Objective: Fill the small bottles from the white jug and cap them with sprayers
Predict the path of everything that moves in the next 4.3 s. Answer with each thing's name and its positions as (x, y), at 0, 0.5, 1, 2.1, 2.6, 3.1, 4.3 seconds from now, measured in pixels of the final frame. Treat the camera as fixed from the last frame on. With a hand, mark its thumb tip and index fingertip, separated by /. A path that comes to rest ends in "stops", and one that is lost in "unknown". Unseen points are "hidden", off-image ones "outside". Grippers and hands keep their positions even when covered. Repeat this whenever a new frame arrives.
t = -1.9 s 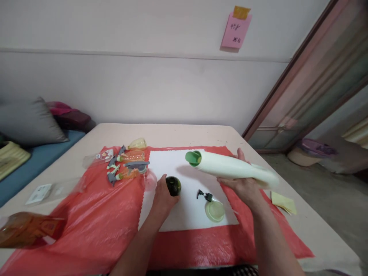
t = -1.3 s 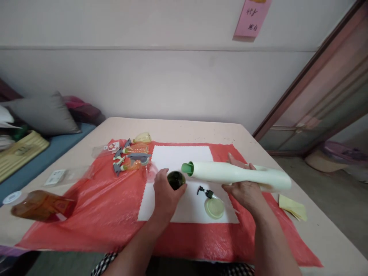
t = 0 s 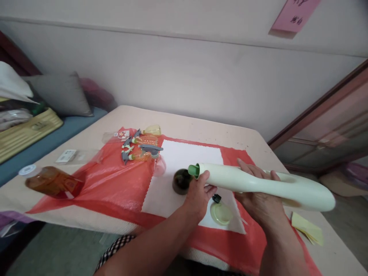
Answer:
white detergent jug: (256, 184) (259, 186) (261, 187) (267, 189) stops
right hand: (239, 183)/(237, 162) (240, 184)/(236, 162) (243, 185)/(236, 161) (246, 186)/(238, 163) (248, 187)/(238, 163) stops

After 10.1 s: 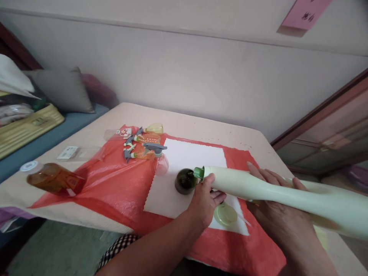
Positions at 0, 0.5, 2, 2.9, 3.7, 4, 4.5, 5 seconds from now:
white detergent jug: (279, 195) (280, 195) (283, 196) (279, 195) (265, 185) (293, 176) (257, 142) (251, 146)
left hand: (211, 174)/(214, 174) (211, 174)/(214, 173) (211, 174)/(215, 174) (212, 174)/(216, 174) (225, 181)/(221, 177) (235, 199)/(233, 194) (226, 205)/(228, 206) (203, 174)/(204, 172)
right hand: (256, 190)/(247, 166) (256, 190)/(246, 166) (257, 190)/(247, 164) (256, 190)/(249, 166) (245, 194)/(268, 163) (274, 180)/(294, 176) (248, 144)/(258, 141) (218, 194)/(219, 188)

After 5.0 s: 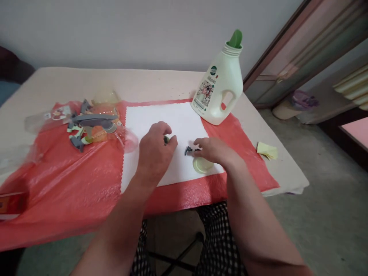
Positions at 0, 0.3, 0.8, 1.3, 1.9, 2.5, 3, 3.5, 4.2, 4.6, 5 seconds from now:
round dark green bottle: (167, 142) (167, 142) (167, 142) (167, 142) (161, 147) (175, 144) (178, 141) (181, 142) (180, 141) (181, 142) (183, 144)
black pump head: (190, 150) (190, 150) (190, 150) (190, 150) (190, 149) (218, 103) (184, 128) (186, 125) (187, 124) (185, 123) (189, 121)
pale green jug cap: (202, 164) (202, 164) (200, 163) (210, 140) (203, 126) stops
left hand: (171, 136)/(170, 133) (156, 135)/(156, 136) (158, 148)/(149, 120) (153, 152)/(150, 130) (160, 158)/(153, 134) (175, 156)/(169, 138) (176, 153)/(171, 134) (178, 154)/(173, 132) (179, 153)/(173, 134) (182, 154)/(175, 134) (186, 156)/(181, 137)
right hand: (193, 150)/(194, 144) (195, 152)/(197, 147) (207, 165)/(201, 156) (212, 142)/(208, 132) (197, 150)/(194, 150) (203, 116)/(212, 106) (177, 135)/(180, 126) (179, 131)/(184, 118) (177, 132)/(180, 120) (177, 133)/(180, 119) (178, 132)/(184, 123)

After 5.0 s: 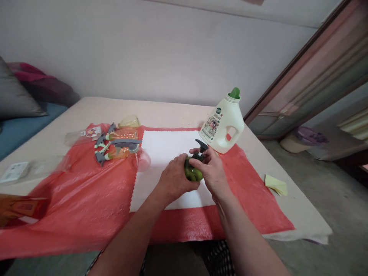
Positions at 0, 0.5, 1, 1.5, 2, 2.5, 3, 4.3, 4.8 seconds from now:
white detergent jug: (224, 124) (224, 124) (224, 124) (224, 124) (224, 124) (222, 125) (191, 113) (178, 124) (178, 124)
round dark green bottle: (193, 169) (194, 170) (194, 173) (194, 170) (194, 173) (198, 184) (198, 190) (218, 129) (208, 128)
black pump head: (200, 151) (201, 153) (202, 155) (199, 154) (199, 157) (208, 172) (210, 180) (228, 120) (217, 118)
left hand: (196, 181)/(192, 163) (197, 184)/(194, 160) (197, 187)/(194, 164) (197, 185)/(192, 164) (196, 186)/(194, 163) (198, 201)/(197, 176) (197, 208)/(199, 182) (199, 190)/(196, 172) (196, 190)/(198, 183)
right hand: (191, 159)/(196, 152) (192, 161)/(192, 153) (196, 163)/(192, 154) (197, 163)/(194, 151) (192, 167)/(191, 158) (229, 130)/(235, 126) (199, 119)/(203, 114) (222, 120)/(224, 121) (217, 129)/(220, 125)

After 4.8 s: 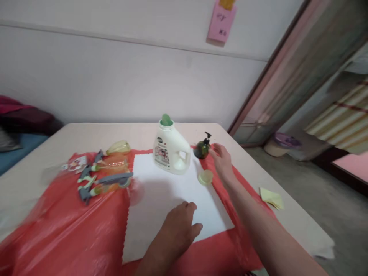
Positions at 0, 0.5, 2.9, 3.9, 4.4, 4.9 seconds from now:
white detergent jug: (170, 148) (170, 148) (170, 148) (230, 164) hidden hidden
clear pink bottle: (135, 192) hidden (131, 172) (166, 182) (161, 186) (155, 191)
gray trigger sprayer head: (117, 179) hidden (181, 199) stops
left hand: (197, 221)/(198, 210) (182, 205)/(189, 205) (136, 176)/(123, 162) (172, 195)/(160, 169) unknown

